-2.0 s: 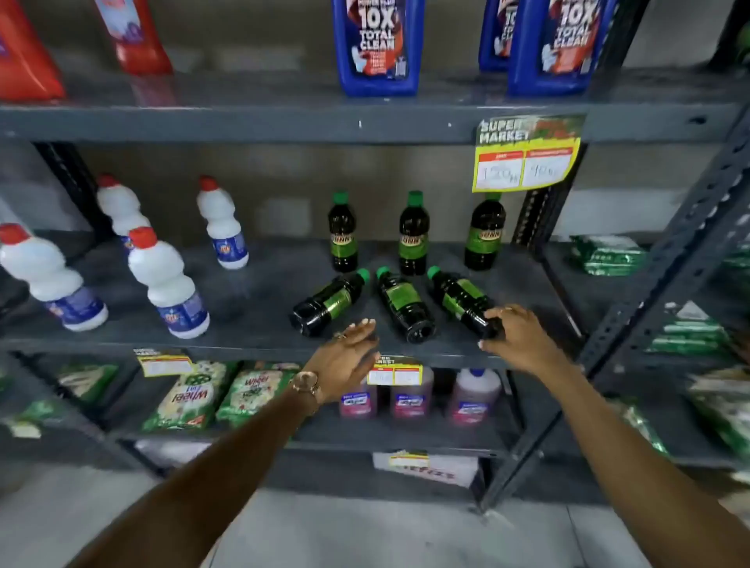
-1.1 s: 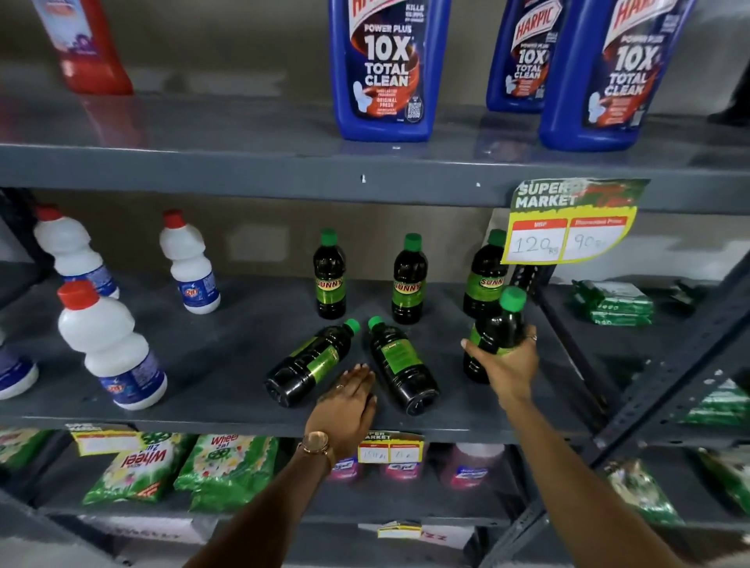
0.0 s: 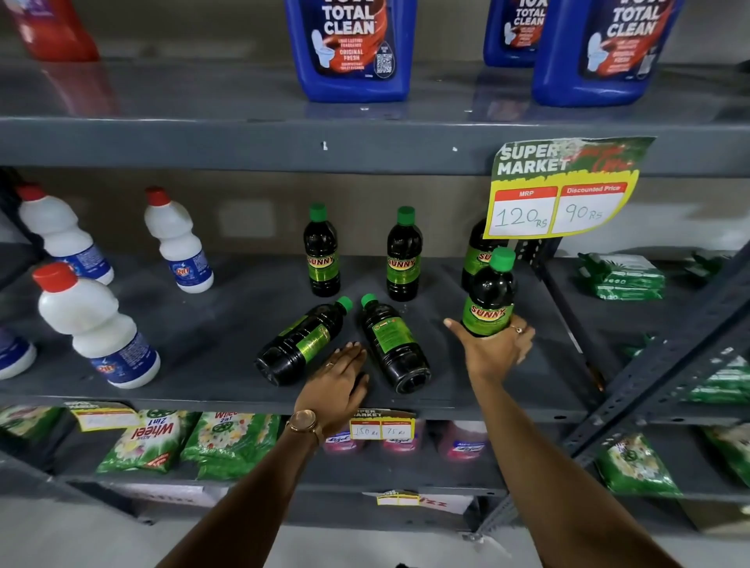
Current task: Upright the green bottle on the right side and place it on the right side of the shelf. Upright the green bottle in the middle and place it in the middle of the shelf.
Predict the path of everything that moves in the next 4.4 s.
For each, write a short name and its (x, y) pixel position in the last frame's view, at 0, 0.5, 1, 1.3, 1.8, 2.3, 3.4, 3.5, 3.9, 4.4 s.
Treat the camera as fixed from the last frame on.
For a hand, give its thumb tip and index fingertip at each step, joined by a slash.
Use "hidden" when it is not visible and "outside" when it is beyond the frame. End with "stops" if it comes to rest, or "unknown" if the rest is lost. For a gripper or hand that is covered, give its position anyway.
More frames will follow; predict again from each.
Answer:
dark bottle with green cap and label: (489, 300) (494, 305) (515, 360) stops
dark bottle with green cap and label: (394, 343) (394, 343) (394, 343) (394, 343) (394, 343) (385, 340) (412, 304) (412, 302) (409, 299) (418, 353)
left hand: (367, 375)/(363, 345) (369, 376)/(363, 347) (368, 376)/(362, 351) (369, 375)/(361, 351) (333, 376)/(338, 342) (259, 347)/(260, 319) (259, 341)/(263, 321) (260, 343)/(264, 320) stops
right hand: (447, 319)/(503, 315) (461, 338)/(496, 321) (470, 389)/(516, 369) (470, 386)/(518, 368) (424, 419)/(472, 396) (362, 350)/(393, 348) (382, 337)/(417, 311) (382, 333)/(418, 312) (376, 336)/(408, 315) (378, 384)/(423, 368)

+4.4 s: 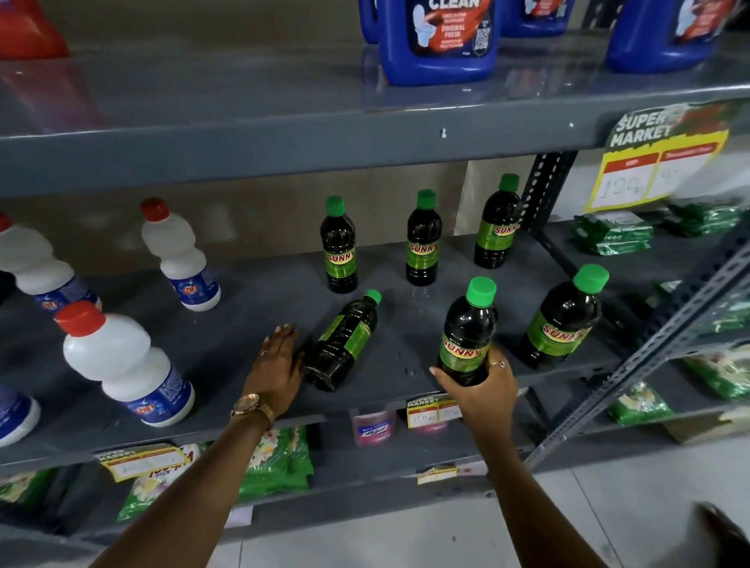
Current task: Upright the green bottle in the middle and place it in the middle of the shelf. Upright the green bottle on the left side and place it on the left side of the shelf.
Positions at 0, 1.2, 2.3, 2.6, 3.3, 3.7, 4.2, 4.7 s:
dark bottle with green cap and label: (468, 334) (469, 334) (469, 334) (469, 334) (469, 334) (469, 334) (452, 336) (455, 338)
dark bottle with green cap and label: (342, 341) (340, 337) (351, 295) (349, 299) (356, 349) (353, 349) (343, 354) (344, 354)
left hand: (300, 354)/(295, 328) (293, 357)/(293, 331) (291, 356)/(289, 329) (292, 355)/(290, 329) (294, 356)/(291, 330) (344, 400)/(309, 355) (387, 389)/(344, 369) (391, 391)/(311, 368)
right hand: (433, 371)/(470, 348) (318, 334)/(342, 343) (313, 336)/(361, 305) (320, 337)/(360, 310) (337, 406)/(355, 373) (435, 392)/(493, 371) (430, 383)/(458, 349) (435, 387)/(461, 346)

